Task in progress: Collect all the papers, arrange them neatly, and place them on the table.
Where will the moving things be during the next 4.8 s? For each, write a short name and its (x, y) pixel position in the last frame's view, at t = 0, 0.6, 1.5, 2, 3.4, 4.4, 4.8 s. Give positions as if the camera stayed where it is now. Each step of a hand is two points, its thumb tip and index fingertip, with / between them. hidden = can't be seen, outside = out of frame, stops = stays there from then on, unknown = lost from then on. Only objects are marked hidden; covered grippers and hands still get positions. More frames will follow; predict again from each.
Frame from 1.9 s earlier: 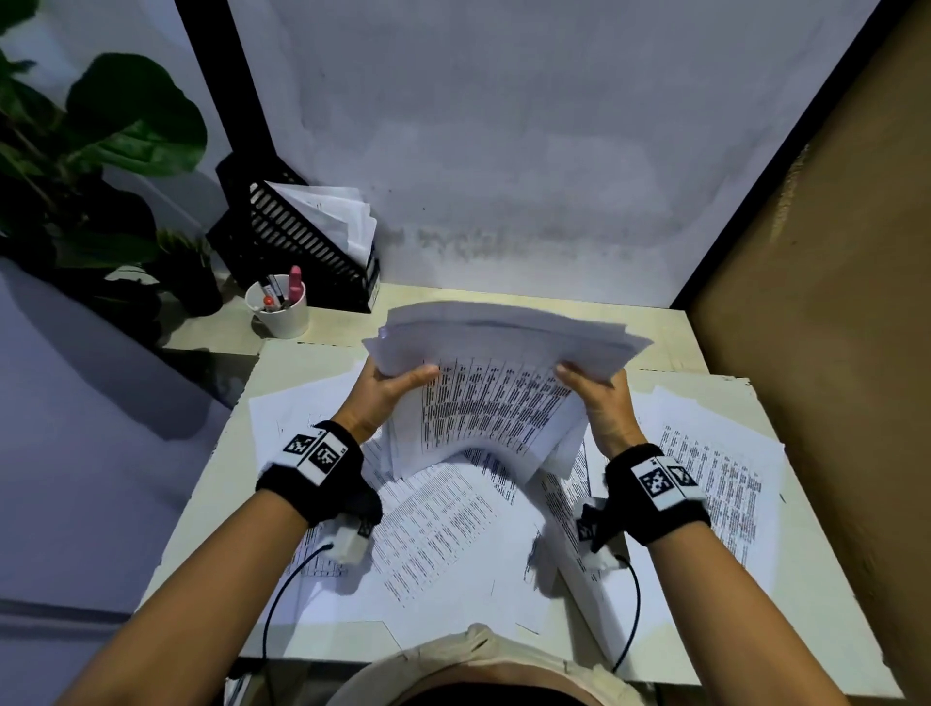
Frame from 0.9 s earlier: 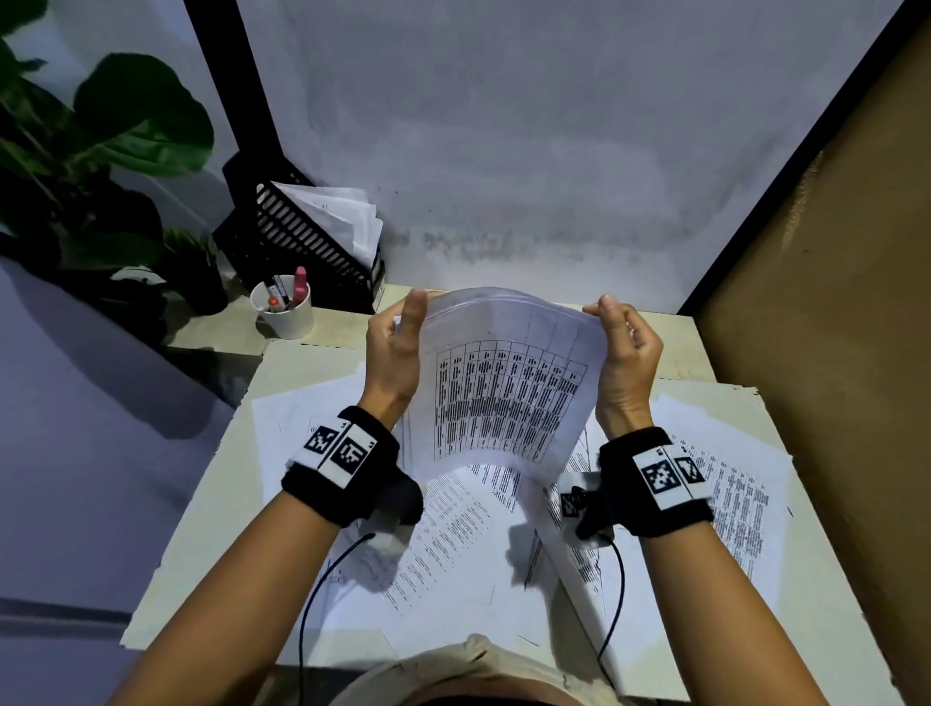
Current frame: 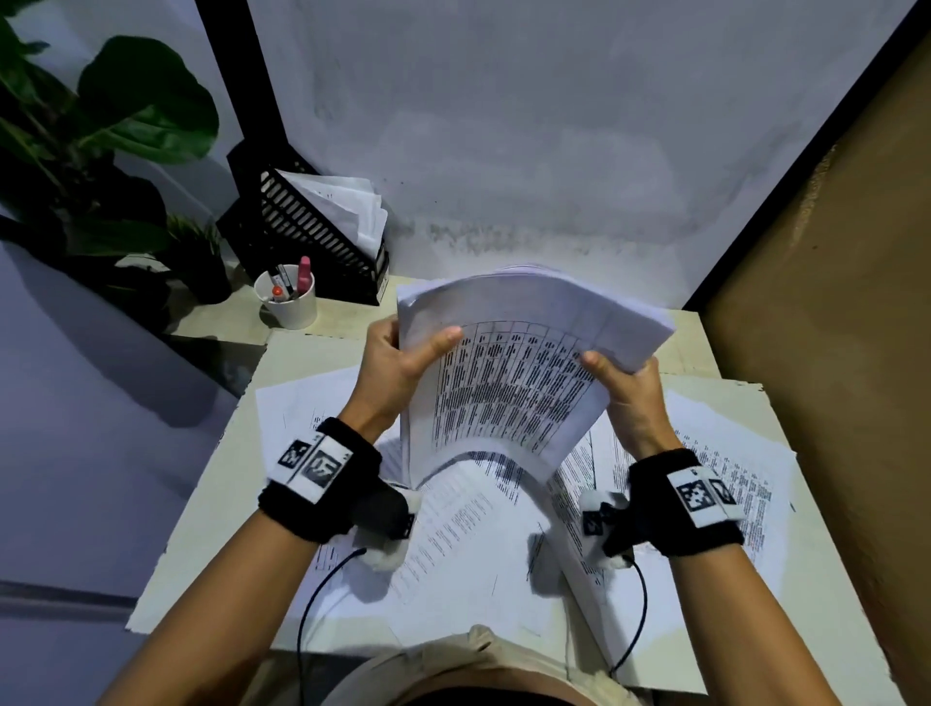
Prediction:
thick stack of printed papers: (509, 376) (488, 396) (480, 388) (514, 312) (470, 391) (453, 381) (457, 335)
small bunch of printed sheets: (730, 480) (730, 480) (730, 480) (730, 480) (645, 484) (738, 329) (573, 352)
left hand: (467, 337)/(451, 331) (447, 363)/(439, 330) (443, 363)/(436, 338) (443, 351)/(432, 361) (409, 422)/(401, 448) (403, 409)/(397, 435) (442, 378)/(455, 397)
right hand: (567, 358)/(587, 335) (545, 370)/(551, 339) (526, 368)/(536, 341) (560, 289)/(568, 292) (679, 548)/(710, 538) (746, 417)/(741, 424) (593, 411)/(586, 399)

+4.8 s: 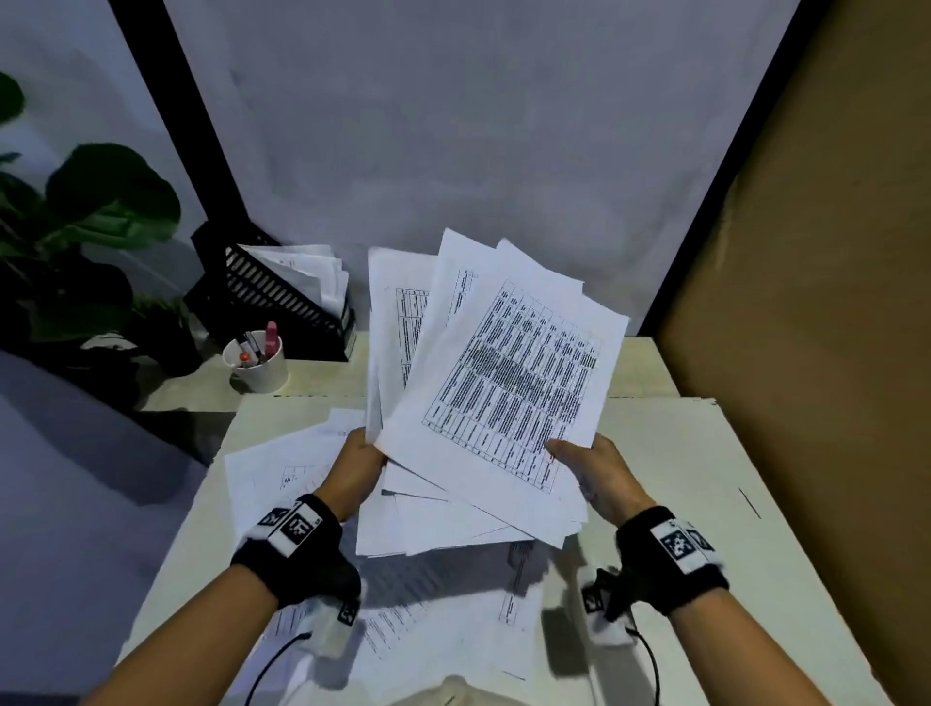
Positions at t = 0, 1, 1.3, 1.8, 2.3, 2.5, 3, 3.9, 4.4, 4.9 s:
thick stack of printed papers: (410, 381) (462, 387) (451, 425) (453, 427) (456, 425) (457, 427) (496, 444) (506, 476) (510, 463) (518, 469)
loose bunch of printed table sheets: (386, 604) (386, 604) (386, 604) (386, 604) (386, 604) (386, 604) (362, 546) (365, 541) (386, 504) (372, 501)
left hand: (399, 423)/(412, 441) (409, 399)/(401, 380) (410, 399)/(404, 374) (376, 349)/(402, 352) (419, 393)/(404, 371) (408, 404)/(392, 384) (298, 545)/(249, 531) (310, 533)/(291, 534) (346, 492)/(351, 503) (323, 476)/(319, 502)
right hand: (544, 440)/(538, 429) (493, 410)/(507, 399) (498, 373)/(509, 361) (530, 341)/(516, 348) (505, 365)/(502, 376) (502, 397)/(504, 387) (530, 432)/(534, 428) (540, 464)/(549, 468) (550, 453)/(560, 456) (569, 463)/(572, 461)

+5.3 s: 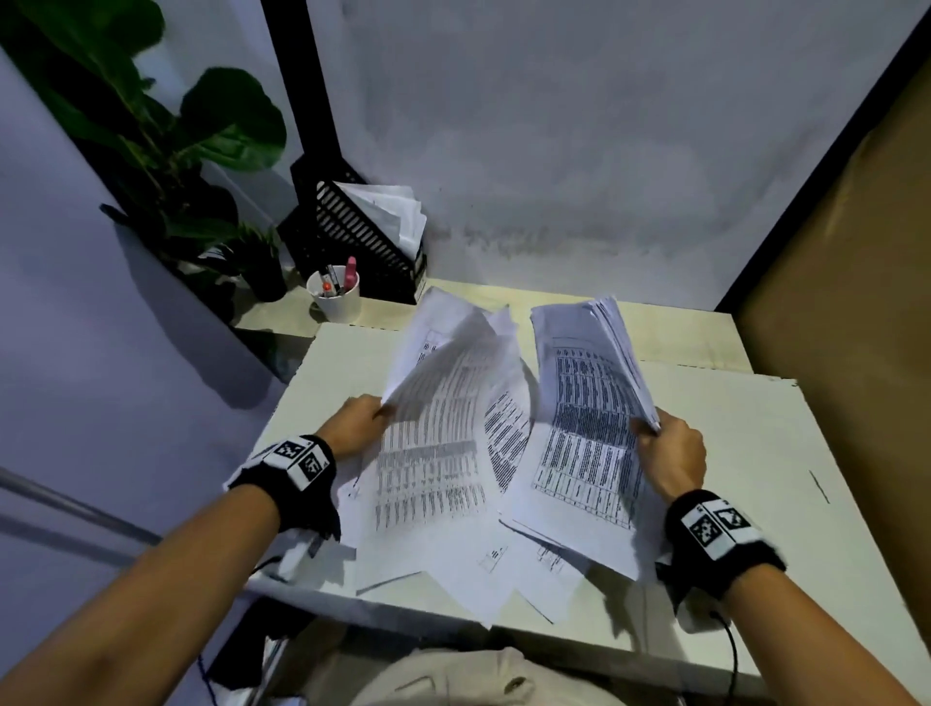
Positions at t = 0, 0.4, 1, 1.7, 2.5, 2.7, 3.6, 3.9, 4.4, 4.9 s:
thick stack of printed papers: (586, 429) (580, 433) (624, 390) (532, 332) (494, 258) (508, 276) (496, 295) (498, 287) (496, 307) (494, 305)
loose bunch of printed table sheets: (436, 429) (407, 353) (419, 277) (484, 257) hidden hidden hidden hidden hidden hidden
left hand: (391, 405)/(381, 431) (355, 331)/(347, 360) (342, 293)/(349, 308) (453, 318)/(447, 305) (441, 302)/(446, 346) (446, 312)/(457, 323) (449, 359)/(418, 382) (450, 343)/(441, 371) (445, 359)/(432, 376) (440, 357)/(435, 367)
right hand: (640, 424)/(642, 429) (637, 425)/(633, 424) (651, 367)/(651, 377) (612, 317)/(603, 311) (571, 316)/(582, 304) (567, 324)/(580, 314) (572, 346)/(573, 337) (598, 332)/(587, 320) (592, 351)/(583, 341) (557, 363)/(566, 347)

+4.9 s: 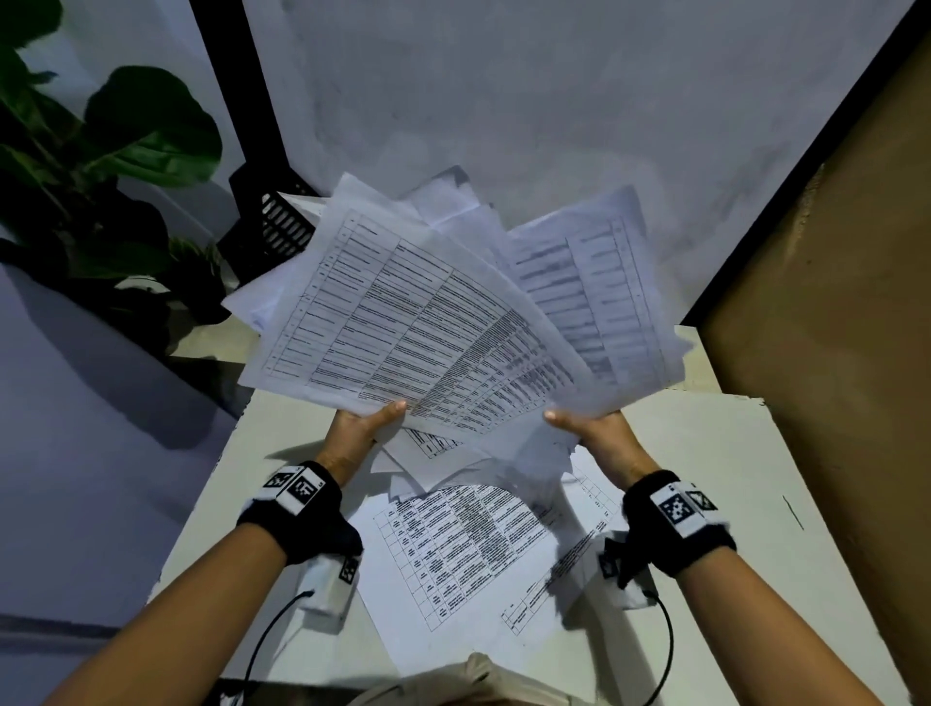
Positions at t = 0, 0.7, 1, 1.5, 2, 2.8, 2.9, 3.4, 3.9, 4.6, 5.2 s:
thick stack of printed papers: (468, 346) (478, 358) (473, 353) (488, 365) (489, 369) (486, 374) (486, 371) (489, 377) (489, 374) (487, 384) (485, 384)
left hand: (409, 406)/(404, 418) (403, 403)/(391, 429) (402, 415)/(391, 433) (416, 399)/(421, 395) (421, 392)/(422, 379) (337, 339)/(384, 329) (345, 343)/(388, 331) (384, 408)/(414, 389) (374, 430)/(410, 390) (391, 424)/(409, 382) (385, 399)/(414, 388)
right hand: (540, 412)/(547, 390) (627, 354)/(609, 344) (595, 388)/(585, 351) (541, 393)/(551, 367) (540, 398)/(543, 387) (545, 380)/(537, 387) (543, 380)/(538, 389) (552, 369)/(544, 366) (560, 371)/(558, 370) (551, 332)/(555, 320) (545, 365)/(539, 358)

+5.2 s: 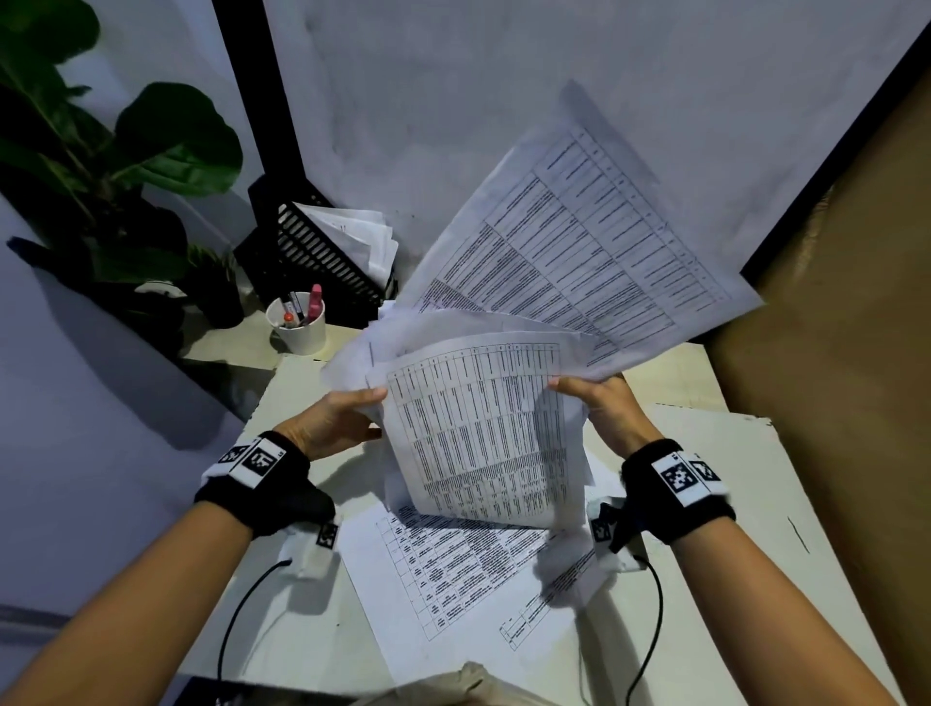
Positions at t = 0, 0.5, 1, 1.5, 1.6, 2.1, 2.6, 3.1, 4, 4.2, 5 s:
thick stack of printed papers: (487, 396) (487, 405) (490, 368) (480, 371) (481, 388) (487, 360) (490, 416) (499, 411) (499, 398) (503, 401) (510, 404)
left hand: (389, 407)/(418, 398) (429, 403)/(426, 401) (407, 338)/(424, 337) (412, 358)/(421, 381) (418, 375)/(434, 383) (405, 313)/(411, 330) (434, 394)/(436, 427) (442, 389)/(438, 389) (443, 410)/(442, 391) (432, 409)/(439, 388) (376, 386)/(381, 367)
right hand: (547, 379)/(541, 371) (537, 378)/(542, 363) (557, 326)/(561, 313) (546, 349)/(546, 334) (537, 363)/(535, 360) (571, 321)/(569, 318) (546, 404)/(551, 400) (561, 379)/(560, 392) (555, 392)/(553, 384) (565, 384)/(563, 396) (569, 375)/(602, 407)

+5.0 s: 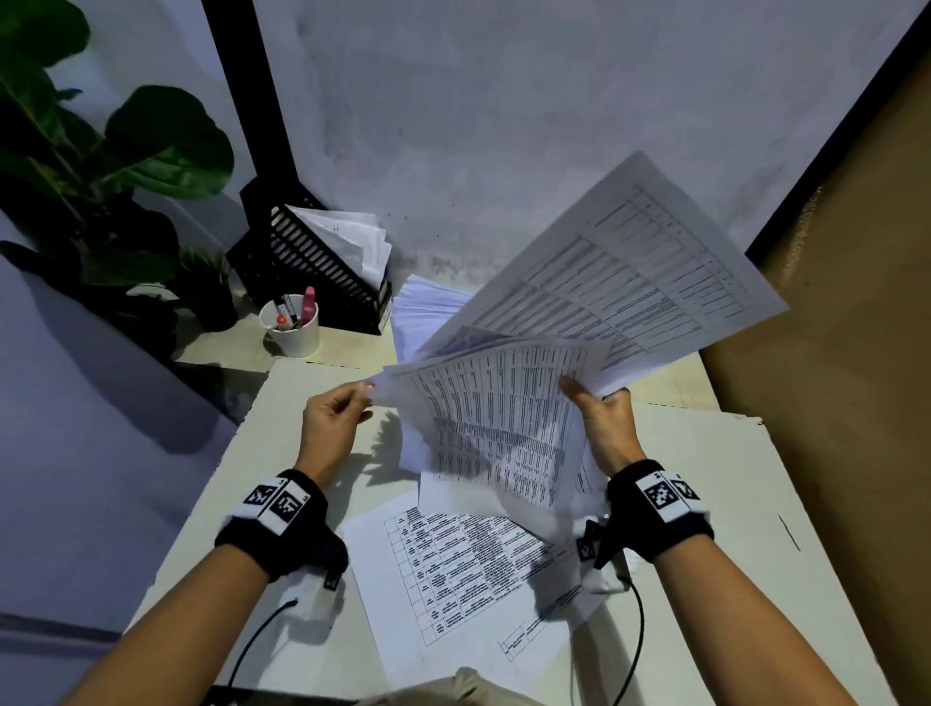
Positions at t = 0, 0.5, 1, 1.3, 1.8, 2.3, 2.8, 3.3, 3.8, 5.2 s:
thick stack of printed papers: (502, 405) (505, 400) (509, 370) (508, 400) (511, 387) (513, 389) (518, 388) (509, 389) (511, 392) (511, 397)
left hand: (368, 388)/(373, 369) (433, 379)/(387, 282) (431, 341)/(433, 329) (450, 401)/(442, 376) (450, 403)/(438, 366) (443, 381)/(446, 359) (450, 381)/(454, 363) (440, 379)/(440, 366) (443, 380)/(446, 367) (452, 378)/(450, 369)
right hand: (560, 375)/(593, 407) (562, 378)/(597, 405) (574, 345)/(574, 352) (541, 388)/(558, 368) (552, 365)/(557, 350) (560, 456)/(573, 435) (596, 459)/(606, 466) (576, 426)/(585, 406) (630, 378)/(624, 376) (634, 362)/(626, 355)

